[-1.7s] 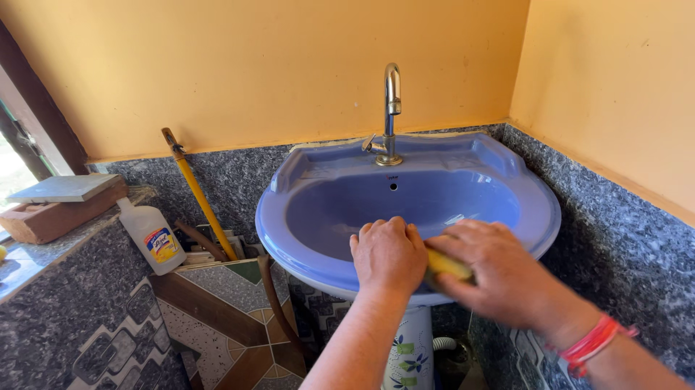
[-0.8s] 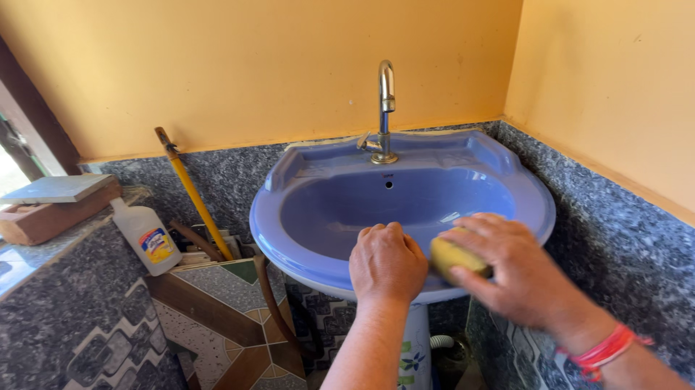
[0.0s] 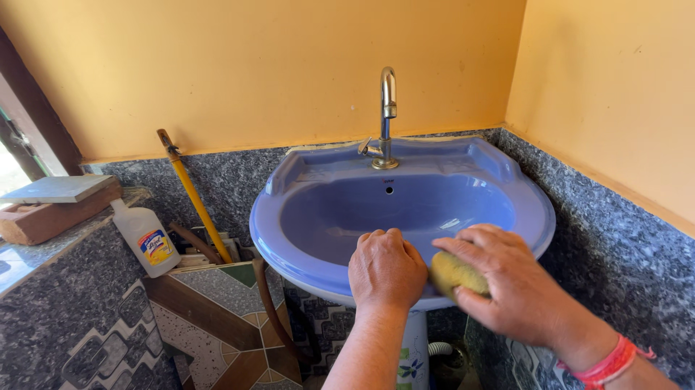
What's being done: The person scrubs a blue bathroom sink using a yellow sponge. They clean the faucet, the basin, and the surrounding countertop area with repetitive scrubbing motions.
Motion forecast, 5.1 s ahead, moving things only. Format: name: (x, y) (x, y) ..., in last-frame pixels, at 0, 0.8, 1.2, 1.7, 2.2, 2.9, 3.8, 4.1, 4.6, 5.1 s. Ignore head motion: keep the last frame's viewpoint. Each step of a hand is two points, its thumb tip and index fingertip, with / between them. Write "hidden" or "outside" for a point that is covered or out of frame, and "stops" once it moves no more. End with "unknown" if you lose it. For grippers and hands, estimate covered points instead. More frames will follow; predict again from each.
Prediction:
yellow sponge: (460, 273) (480, 259) (477, 268) (502, 248) (489, 256) (488, 260) (508, 240) (476, 274) (501, 242) (503, 241)
right hand: (460, 292)/(443, 244) (464, 273)/(463, 237) (463, 278)/(463, 241) (483, 253)/(490, 225) (473, 264)/(477, 229) (471, 265)/(476, 230) (490, 243)/(499, 222) (469, 287)/(459, 248) (485, 248)/(491, 218) (487, 252)/(495, 224)

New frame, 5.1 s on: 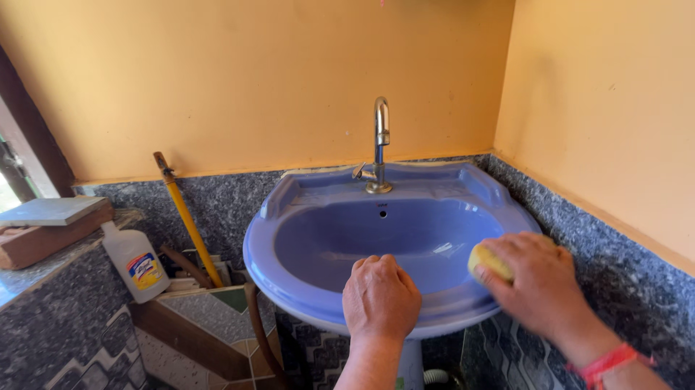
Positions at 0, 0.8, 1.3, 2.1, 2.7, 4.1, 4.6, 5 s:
yellow sponge: (493, 261) (504, 259) (483, 273) (489, 272) (461, 288) (490, 256) (453, 293) (456, 294)
right hand: (478, 272)/(485, 244) (489, 264)/(498, 240) (467, 284)/(475, 248) (475, 281)/(481, 246) (449, 303)/(449, 260) (479, 270)/(486, 236) (438, 319)/(439, 273) (442, 320)/(443, 272)

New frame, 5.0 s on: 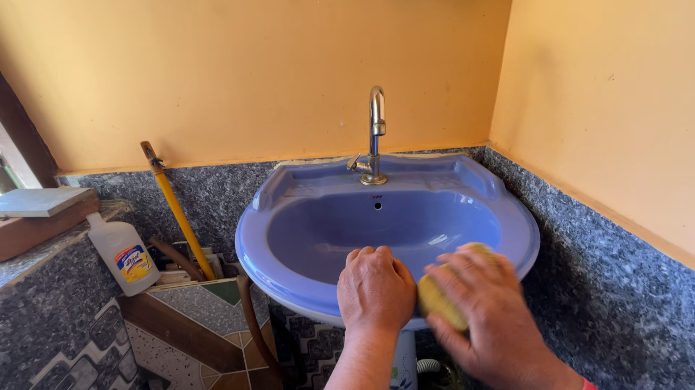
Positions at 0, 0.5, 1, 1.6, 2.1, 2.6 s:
yellow sponge: (450, 292) (464, 293) (489, 262) (445, 304) (482, 273) (496, 261)
right hand: (436, 319)/(437, 269) (455, 317)/(447, 269) (474, 264)/(486, 232) (425, 339)/(429, 286) (470, 284)/(473, 249) (481, 266)/(502, 235)

